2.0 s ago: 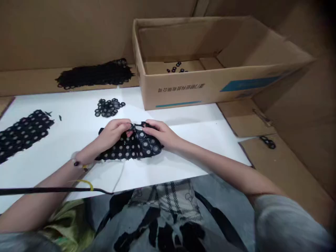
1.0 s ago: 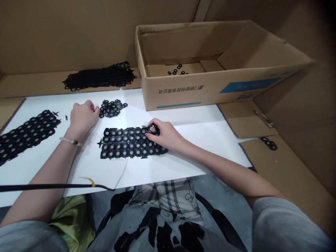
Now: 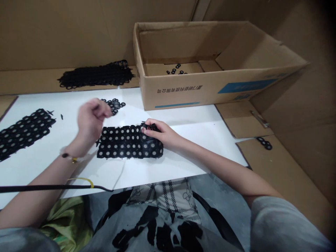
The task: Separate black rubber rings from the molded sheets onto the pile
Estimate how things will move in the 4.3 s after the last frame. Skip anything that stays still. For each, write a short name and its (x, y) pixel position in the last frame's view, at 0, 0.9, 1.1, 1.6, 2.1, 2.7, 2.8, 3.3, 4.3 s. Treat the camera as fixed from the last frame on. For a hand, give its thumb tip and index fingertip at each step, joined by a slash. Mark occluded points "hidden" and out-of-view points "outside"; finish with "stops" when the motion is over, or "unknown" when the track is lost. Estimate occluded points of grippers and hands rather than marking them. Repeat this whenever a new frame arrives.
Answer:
black perforated rubber sheet: (130, 142) (136, 143) (135, 139) (136, 140) (139, 143) (139, 148) (138, 147) (140, 145) (143, 142)
left hand: (102, 105)/(100, 117) (136, 127)/(129, 136) (108, 109)/(108, 117) (99, 104)/(95, 107) (138, 132)/(134, 129) (138, 135)/(132, 140) (135, 130)/(129, 138) (129, 127)/(125, 134) (104, 105)/(105, 115)
right hand: (143, 131)/(147, 132) (148, 132)/(152, 128) (151, 130)/(155, 127) (149, 130)/(148, 121) (143, 135)/(143, 134) (140, 137)/(142, 136) (140, 135)/(142, 135) (142, 137)/(147, 134) (150, 133)/(138, 127)

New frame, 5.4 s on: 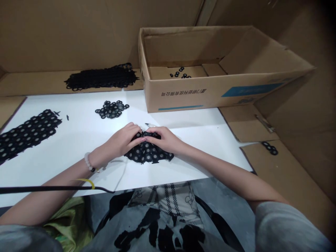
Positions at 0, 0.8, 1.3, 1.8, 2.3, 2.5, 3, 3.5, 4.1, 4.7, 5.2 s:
left hand: (145, 138)/(139, 140) (104, 105)/(107, 104) (119, 110)/(122, 102) (139, 130)/(137, 128) (142, 138)/(138, 141) (133, 127)/(133, 136) (138, 132)/(137, 137) (135, 125)/(133, 135) (110, 106)/(112, 97) (144, 135)/(138, 141) (145, 136)/(138, 142)
right hand: (144, 137)/(147, 141) (145, 134)/(148, 139) (143, 139)/(150, 138) (144, 136)/(148, 138) (143, 140)/(144, 141) (144, 137)/(145, 139) (150, 137)/(152, 138) (152, 139)/(154, 140) (154, 139)/(157, 138) (147, 139)/(150, 137) (147, 141)/(149, 141)

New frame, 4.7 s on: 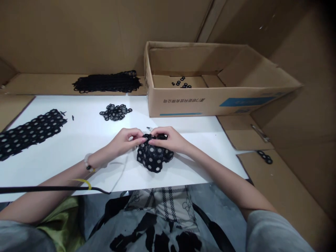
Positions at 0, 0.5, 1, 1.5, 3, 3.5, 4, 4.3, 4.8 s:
black perforated rubber sheet: (154, 153) (153, 155) (152, 157) (152, 154) (155, 150) (153, 153) (155, 147) stops
left hand: (146, 138)/(140, 143) (147, 139)/(140, 144) (147, 146)/(141, 150) (116, 109)/(117, 103) (148, 137)/(139, 139) (147, 136)/(144, 143) (139, 130)/(139, 136) (139, 129)/(138, 134) (144, 134)/(142, 137)
right hand: (149, 142)/(151, 140) (148, 144)/(150, 143) (147, 147)/(148, 149) (149, 141)/(151, 144) (148, 142)/(154, 142) (149, 145)/(155, 144) (151, 136)/(157, 140) stops

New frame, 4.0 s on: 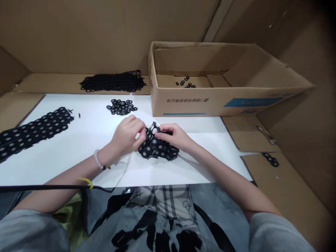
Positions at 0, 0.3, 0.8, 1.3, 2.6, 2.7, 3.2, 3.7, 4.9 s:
left hand: (143, 128)/(142, 134) (142, 127)/(142, 132) (147, 132)/(145, 136) (152, 135)/(148, 141) (130, 113)/(131, 116) (145, 129)/(139, 132) (149, 134)/(142, 144) (143, 127)/(142, 133) (128, 112)/(127, 99)
right hand: (154, 134)/(160, 139) (153, 141)/(160, 139) (157, 142)/(161, 140) (158, 145)/(163, 142) (155, 135)/(161, 137) (155, 134)/(159, 136) (154, 142)/(157, 142) (154, 136)/(161, 139) (155, 133)/(158, 138)

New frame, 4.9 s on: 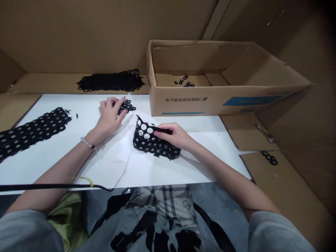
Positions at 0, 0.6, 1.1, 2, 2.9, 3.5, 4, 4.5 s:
left hand: (127, 112)/(125, 99) (144, 127)/(141, 115) (146, 132)/(141, 140) (155, 146)/(143, 143) (112, 102)/(109, 109) (151, 136)/(146, 135) (151, 142)/(143, 139) (118, 104)/(118, 113)
right hand: (154, 133)/(157, 138) (154, 141)/(158, 140) (153, 141)/(157, 139) (155, 142)/(154, 131) (157, 139)/(154, 122) (155, 142)/(152, 121) (152, 140)/(156, 142) (154, 135)/(160, 138)

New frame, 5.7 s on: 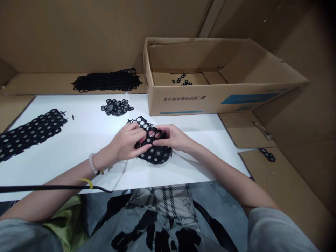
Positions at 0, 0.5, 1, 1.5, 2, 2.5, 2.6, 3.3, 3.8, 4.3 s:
black perforated rubber sheet: (151, 143) (150, 141) (151, 142) (147, 141) (151, 143) (149, 142) (148, 142) (146, 139) stops
left hand: (149, 146)/(140, 145) (137, 122)/(132, 132) (151, 145)/(139, 145) (107, 102)/(112, 102) (146, 137)/(143, 137) (150, 146)/(140, 142) (150, 144)/(141, 143) (115, 110)/(113, 121) (148, 139)/(142, 142) (138, 122)/(135, 133)
right hand: (152, 145)/(149, 136) (153, 140)/(157, 125) (153, 143)/(153, 128) (153, 143)/(151, 126) (152, 140)/(151, 124) (152, 142)/(151, 120) (151, 144)/(149, 120) (152, 141)/(154, 120) (151, 142)/(149, 123) (153, 140)/(155, 118)

